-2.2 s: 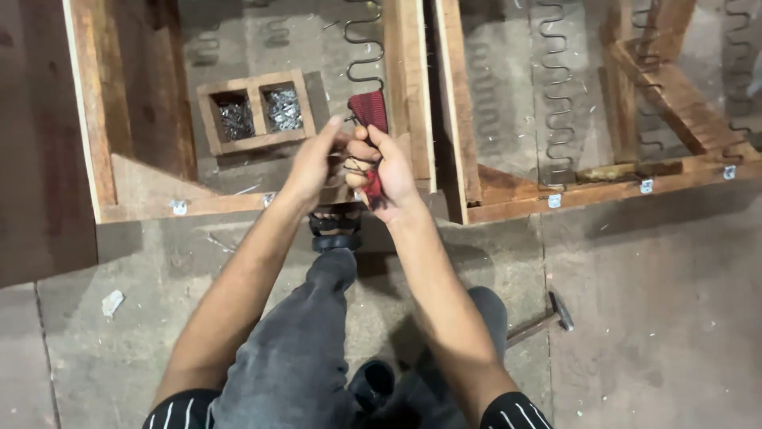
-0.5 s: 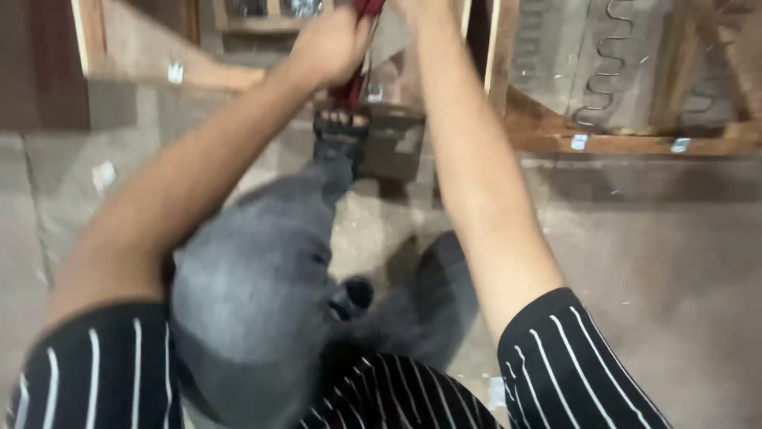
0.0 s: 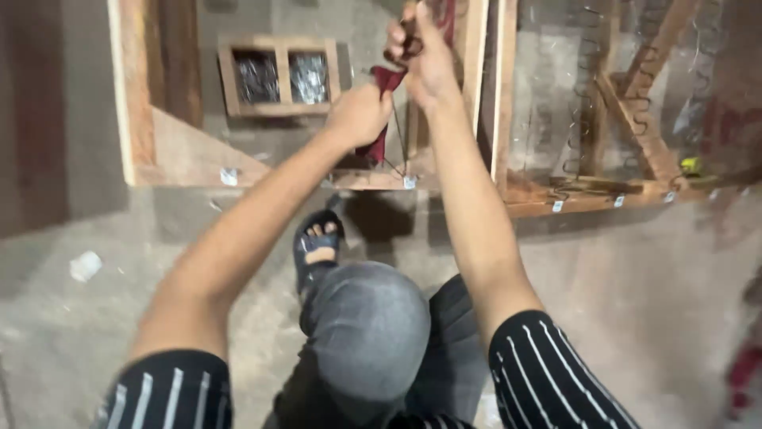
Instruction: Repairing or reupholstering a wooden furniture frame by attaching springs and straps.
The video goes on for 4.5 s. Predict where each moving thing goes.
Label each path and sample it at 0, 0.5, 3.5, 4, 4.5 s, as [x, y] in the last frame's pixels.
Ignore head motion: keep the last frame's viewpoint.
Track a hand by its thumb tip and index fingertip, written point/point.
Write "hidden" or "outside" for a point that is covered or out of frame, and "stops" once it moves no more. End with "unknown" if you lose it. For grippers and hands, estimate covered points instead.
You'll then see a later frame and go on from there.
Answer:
red webbing strap: [379, 113] [385, 108] [440, 173] [434, 176] [401, 157]
zigzag metal spring: [407, 33] [416, 46] hidden hidden [444, 134]
left hand: [387, 89]/[373, 103] [401, 91]/[380, 98] [441, 195]/[446, 221] [430, 197]/[433, 219] [402, 157]/[384, 168]

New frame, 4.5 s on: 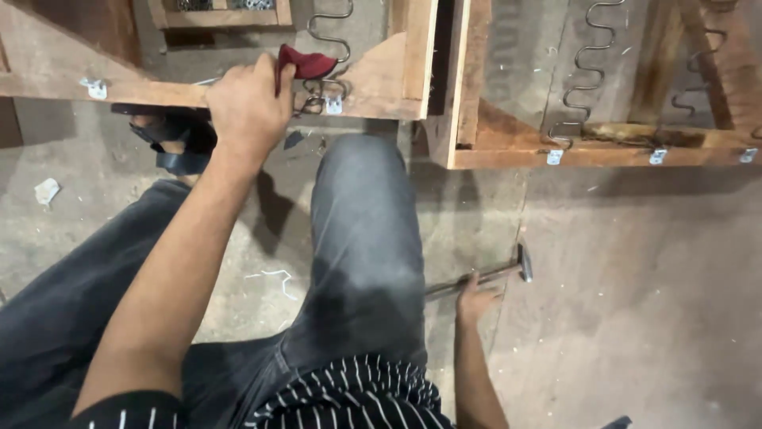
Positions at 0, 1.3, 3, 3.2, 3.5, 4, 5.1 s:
red webbing strap: [298, 64] [302, 68] outside outside outside outside outside
wooden-handled hammer: [479, 278] [397, 190] [402, 81] [388, 71] outside stops
zigzag metal spring: [330, 30] outside outside stops
left hand: [296, 64]/[276, 77] [296, 52]/[285, 56] outside outside outside outside outside
right hand: [471, 264]/[502, 274] [403, 206]/[403, 219] [373, 119]/[406, 86] [348, 76]/[380, 33] outside outside outside

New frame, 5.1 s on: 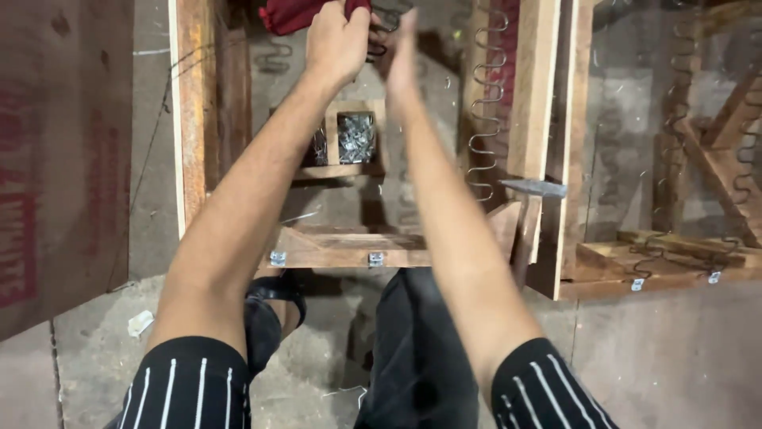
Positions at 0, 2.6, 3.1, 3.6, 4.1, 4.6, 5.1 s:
red webbing strap: [304, 12] hidden [350, 88] [384, 108] [374, 135] [364, 129] [344, 153]
zigzag metal spring: [383, 26] [375, 73] [367, 89] [367, 89] [374, 83] [376, 76] [376, 64]
left hand: [361, 7]/[372, 18] [348, 74]/[340, 71] [361, 99]/[355, 80] [360, 117]/[346, 115] [369, 121]/[357, 125] [372, 140]/[364, 117] [349, 142]/[343, 94]

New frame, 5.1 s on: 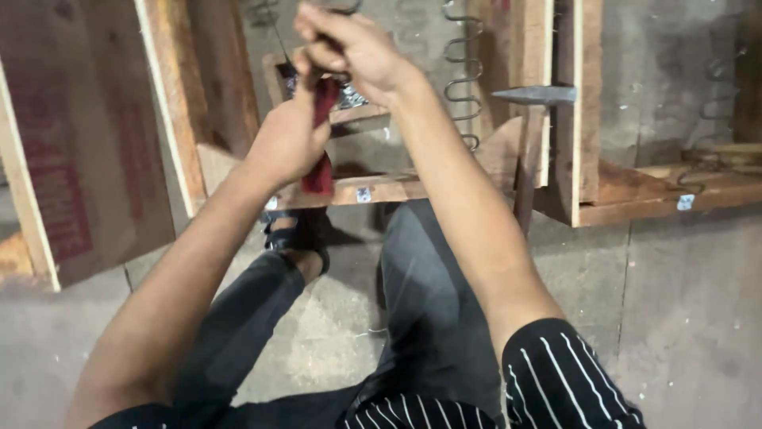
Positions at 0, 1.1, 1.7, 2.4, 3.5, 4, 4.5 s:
red webbing strap: [323, 131] [351, 207] [355, 208] [322, 192] [324, 177] [51, 221] hidden
wooden-handled hammer: [529, 161] [529, 161] [529, 161] [512, 195] [410, 239] [540, 143] [534, 146]
zigzag metal spring: [338, 30] [360, 158] [351, 148] [338, 158] [349, 114] [338, 66] [338, 66]
left hand: [325, 119]/[314, 68] [357, 215]/[367, 227] [358, 222]/[369, 234] [312, 203]/[303, 193] [318, 183]/[316, 172] [155, 269]/[154, 259] unknown
right hand: [306, 11]/[309, 44] [351, 92]/[369, 121] [351, 94]/[359, 117] [520, 168]/[536, 144] [412, 233]/[426, 234] [531, 148]/[551, 122] [435, 149]/[462, 105]

